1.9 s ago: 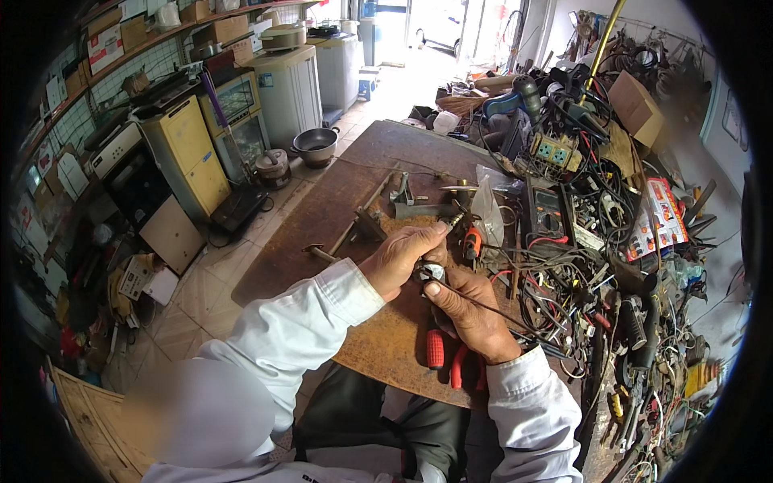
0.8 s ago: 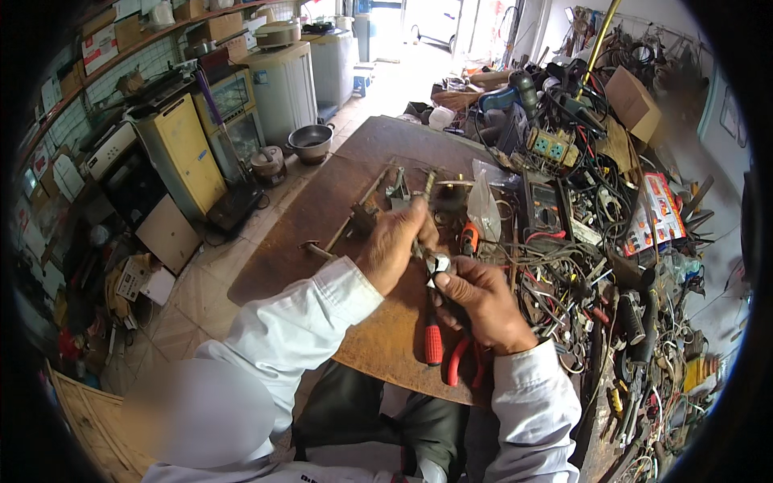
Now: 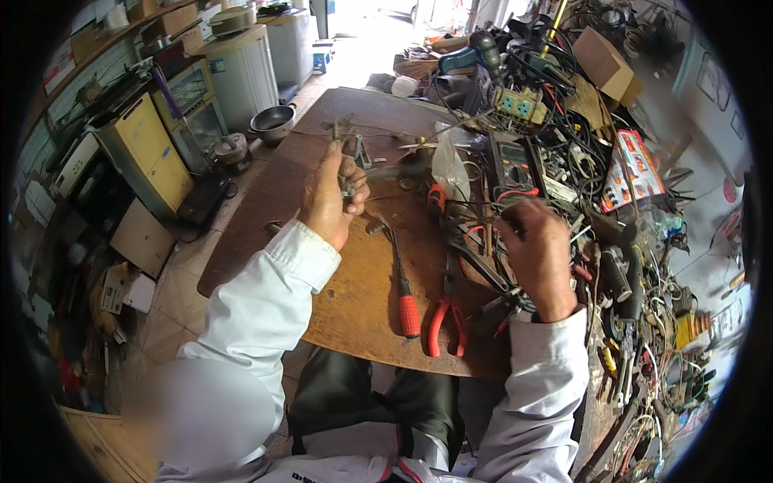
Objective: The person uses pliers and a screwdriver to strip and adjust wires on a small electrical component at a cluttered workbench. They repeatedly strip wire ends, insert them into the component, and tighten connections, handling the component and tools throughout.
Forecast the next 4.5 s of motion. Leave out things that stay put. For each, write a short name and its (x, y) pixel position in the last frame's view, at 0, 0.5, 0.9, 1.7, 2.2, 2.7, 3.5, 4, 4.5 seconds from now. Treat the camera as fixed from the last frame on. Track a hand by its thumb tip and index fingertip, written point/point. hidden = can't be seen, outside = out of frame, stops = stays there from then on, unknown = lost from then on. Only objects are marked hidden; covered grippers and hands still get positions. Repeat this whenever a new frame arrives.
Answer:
metal gas valve with hose barb: (343, 174) (342, 170) (351, 173) (356, 182) (378, 198) (375, 188) (364, 185) (374, 191) (375, 191)
thin copper tube: (405, 161) (396, 156) (414, 160) (422, 146) (453, 207) (468, 225) (459, 204) (470, 226) (469, 230)
adjustable wrench with black handle: (476, 260) (476, 260) (468, 258) (449, 236) (414, 258) (407, 264) stops
left hand: (333, 142)/(341, 174) (332, 141)/(344, 170) (344, 143)/(354, 169) (352, 151)/(357, 184) (375, 166)/(378, 205) (368, 168)/(377, 204) (348, 160)/(371, 199) (365, 169)/(375, 208) (367, 170)/(375, 209)
right hand: (501, 223)/(510, 215) (492, 343)/(508, 337) (484, 268)/(494, 263) (438, 231)/(444, 238) (409, 241)/(393, 258) (406, 246)/(394, 267) (405, 247)/(397, 257) (406, 250)/(399, 266) (408, 250)/(396, 265)

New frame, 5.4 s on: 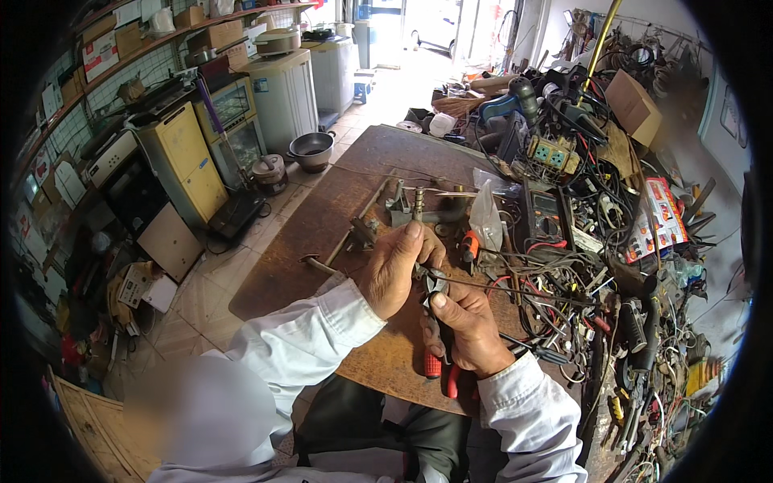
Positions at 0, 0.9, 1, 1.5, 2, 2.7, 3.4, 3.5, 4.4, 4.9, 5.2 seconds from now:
thin copper tube: (500, 289) (497, 297) (498, 300) (498, 293) (497, 297) (500, 285) (498, 289) (498, 291) (496, 307) (494, 309) (495, 303)
left hand: (411, 222)/(419, 258) (417, 231)/(414, 262) (422, 233)/(416, 265) (414, 226)/(414, 259) (414, 227)/(412, 261) (411, 224)/(412, 259) (411, 234)/(413, 262) (412, 236)/(414, 262) (422, 241)/(417, 270) (425, 237)/(419, 271) (423, 245)/(416, 269)

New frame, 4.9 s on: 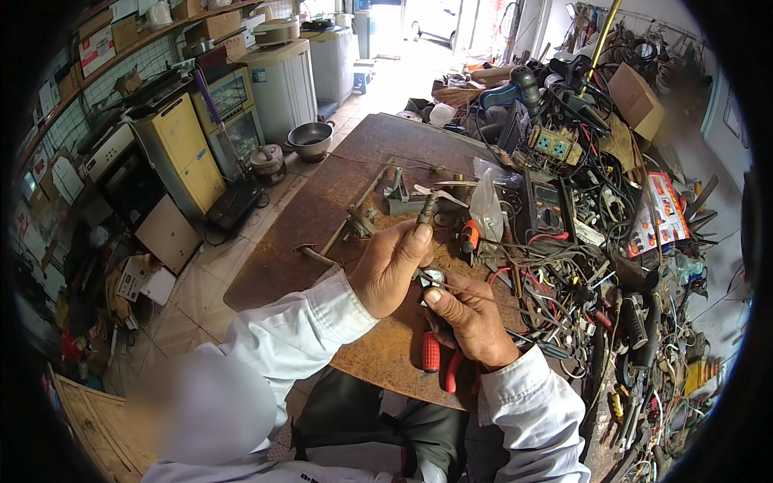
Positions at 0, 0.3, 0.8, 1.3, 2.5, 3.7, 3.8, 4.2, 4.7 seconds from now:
metal gas valve with hose barb: (420, 234) (419, 237) (416, 242) (421, 249) (429, 246) (398, 220) (395, 212) (417, 228) (415, 228)
thin copper tube: (495, 302) (496, 295) (495, 298) (494, 309) hidden (456, 293) (475, 266) (493, 287) (493, 295)
adjustable wrench with black handle: (438, 308) (438, 309) (439, 311) (440, 314) (451, 308) (480, 280) (472, 287) (442, 304) (441, 306)
left hand: (424, 226)/(417, 262) (421, 234)/(414, 260) (419, 241)/(413, 264) (428, 248)/(426, 250) (435, 241)/(421, 266) (400, 191)/(398, 232) (389, 184)/(397, 224) (421, 221)/(416, 247) (419, 222)/(420, 246)
right hand: (432, 291)/(425, 302) (433, 288)/(424, 308) (442, 293)/(422, 296) (430, 297)/(427, 311) (431, 306)/(438, 296) (467, 272)/(466, 280) (462, 275)/(456, 286) (445, 285)/(427, 301) (445, 289)/(429, 305)

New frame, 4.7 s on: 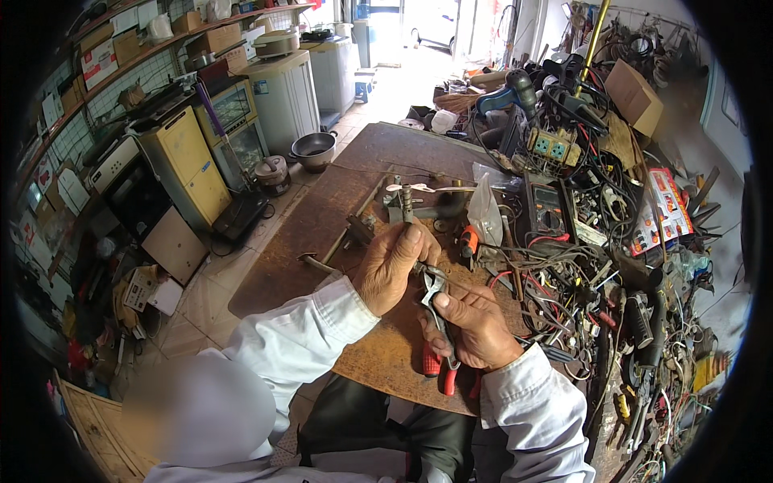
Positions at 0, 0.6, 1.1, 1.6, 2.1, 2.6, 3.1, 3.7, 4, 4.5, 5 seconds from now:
metal gas valve with hose barb: (412, 234) (407, 233) (409, 236) (411, 238) (407, 240) (430, 288) (419, 280) (422, 251) (378, 199) (391, 232) (403, 221)
thin copper tube: (490, 298) (489, 294) (486, 298) (485, 304) (492, 296) (479, 362) (445, 366) hidden hidden hidden hidden
adjustable wrench with black handle: (440, 310) (438, 312) (437, 312) (437, 313) (436, 313) (453, 312) (445, 303) (449, 294) (404, 243) (440, 256) (428, 243)
left hand: (414, 228)/(418, 252) (404, 224)/(413, 256) (406, 227)/(414, 257) (413, 232)/(416, 259) (409, 240)/(415, 263) (453, 275)/(428, 303) (433, 282)/(421, 283) (431, 246)/(410, 253) (383, 189)/(388, 212) (401, 199)/(405, 233) (409, 208)/(407, 230)
right hand: (443, 294)/(428, 310) (441, 300)/(427, 308) (443, 299)/(428, 305) (440, 297)/(427, 307) (437, 295)/(427, 315) (439, 325)/(443, 310) (455, 315)/(449, 295) (466, 309)/(470, 291) (424, 279)/(426, 261) (449, 270)/(451, 257) (450, 249)/(453, 236)

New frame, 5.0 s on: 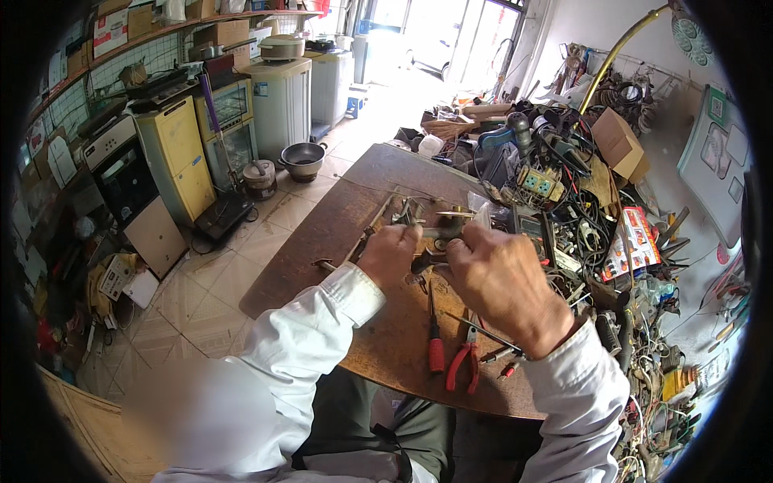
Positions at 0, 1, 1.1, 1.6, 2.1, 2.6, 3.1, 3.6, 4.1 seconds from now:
metal gas valve with hose barb: (408, 237) (414, 263) (413, 263) (423, 271) (415, 258) (425, 257) (423, 258) (426, 263) (417, 260)
thin copper tube: hidden (483, 277) (479, 282) (481, 297) (473, 245) (482, 275) (477, 281) (487, 270) (490, 269)
adjustable wrench with black handle: (444, 256) (447, 264) (445, 267) (445, 297) (466, 285) hidden hidden hidden hidden
left hand: (417, 225)/(409, 246) (428, 245)/(424, 262) (426, 245)/(423, 262) (432, 258)/(432, 272) (419, 236)/(424, 254) (430, 237)/(425, 261) (427, 239)/(421, 262) (425, 237)/(430, 257) (422, 239)/(420, 260)
right hand: (463, 262)/(465, 252) (463, 262)/(461, 249) (459, 269)/(458, 255) (427, 308)/(433, 297) (458, 291)/(459, 291) (459, 266)/(453, 285) (452, 273)/(449, 279) (469, 267)/(461, 272) (473, 267)/(464, 270)

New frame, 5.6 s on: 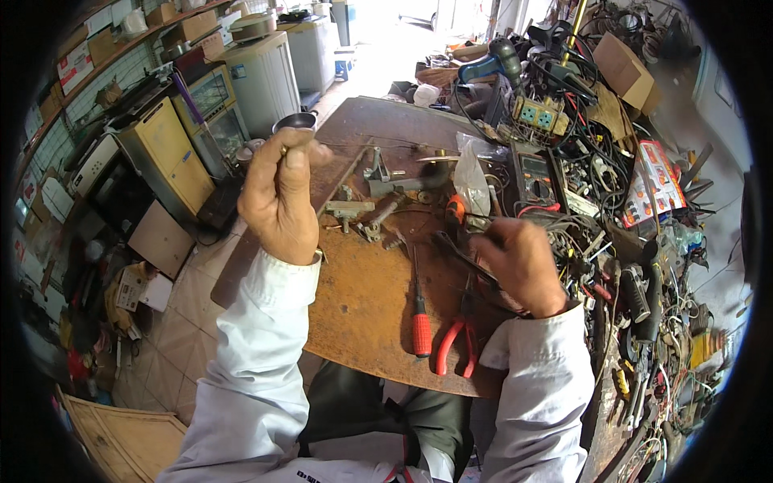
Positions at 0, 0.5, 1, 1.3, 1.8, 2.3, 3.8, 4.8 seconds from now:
thin copper tube: (286, 150) (420, 211) (414, 225) (431, 235) (432, 236) (419, 210) (407, 201) (416, 207)
red-handled needle-nose pliers: (459, 331) (459, 331) (459, 331) (459, 321) (458, 324) (483, 305) (451, 250) (454, 260)
left hand: (300, 156)/(311, 136) (406, 215)/(407, 202) (409, 232)/(413, 220) (425, 241)/(431, 229) (423, 241)/(433, 230) (416, 218)/(417, 205) (405, 219)/(409, 209) (412, 223)/(416, 211)
right hand: (477, 241)/(493, 246) (480, 260)/(497, 255) (526, 285)/(540, 286) (442, 351)/(478, 335) (450, 353)/(479, 324) (481, 320)/(478, 313) (456, 273)/(456, 230) (449, 276)/(456, 253)

